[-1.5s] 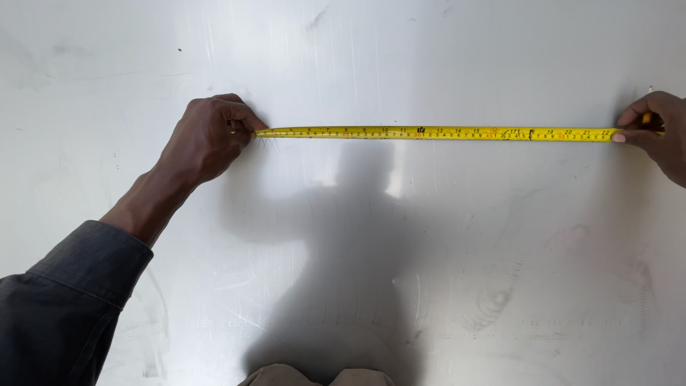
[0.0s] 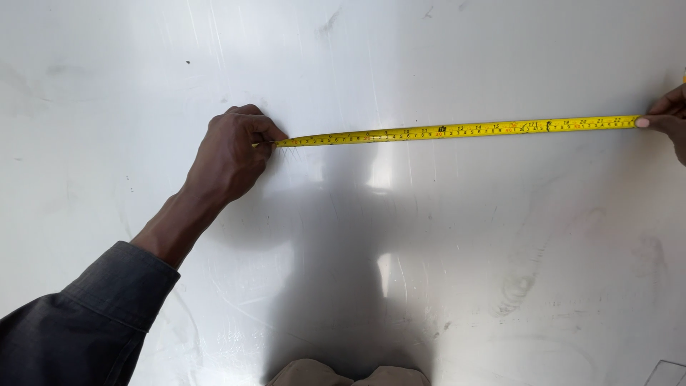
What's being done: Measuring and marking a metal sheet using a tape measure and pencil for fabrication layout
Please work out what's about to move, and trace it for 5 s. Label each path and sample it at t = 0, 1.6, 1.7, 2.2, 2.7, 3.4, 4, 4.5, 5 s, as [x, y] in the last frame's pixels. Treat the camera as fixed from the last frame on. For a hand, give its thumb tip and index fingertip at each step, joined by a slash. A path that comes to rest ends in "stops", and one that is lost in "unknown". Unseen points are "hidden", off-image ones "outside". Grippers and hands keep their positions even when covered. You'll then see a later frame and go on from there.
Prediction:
yellow tape measure: [480, 129] [490, 139] [490, 139] [488, 137] [480, 129] [476, 125] [516, 122] [515, 120] [508, 119]
orange pencil: [684, 79] hidden hidden hidden [672, 76] [681, 80] outside outside outside
left hand: [257, 145]/[287, 147] [301, 158]/[298, 151] [298, 158]/[297, 153] [281, 145]/[297, 151] [284, 143]/[295, 147] [585, 118]/[598, 102] [617, 107]/[636, 118] stops

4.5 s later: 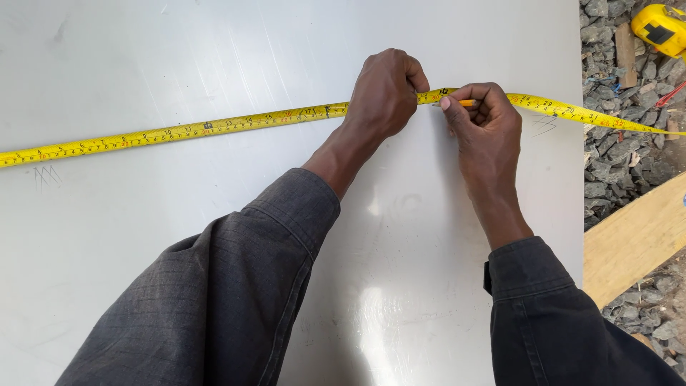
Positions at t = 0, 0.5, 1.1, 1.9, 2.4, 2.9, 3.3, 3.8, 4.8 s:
orange pencil: [463, 103] [449, 100] [443, 101] [447, 102] [458, 108] [471, 106] [473, 108] [465, 106] [454, 94]
right hand: [447, 99]/[453, 103] [439, 97]/[428, 101] [434, 111]/[421, 123] [435, 96]/[424, 99] [450, 105]/[434, 115] [472, 96]/[455, 98] [472, 99]/[454, 99] [458, 97]/[443, 104] [443, 94]/[429, 109]

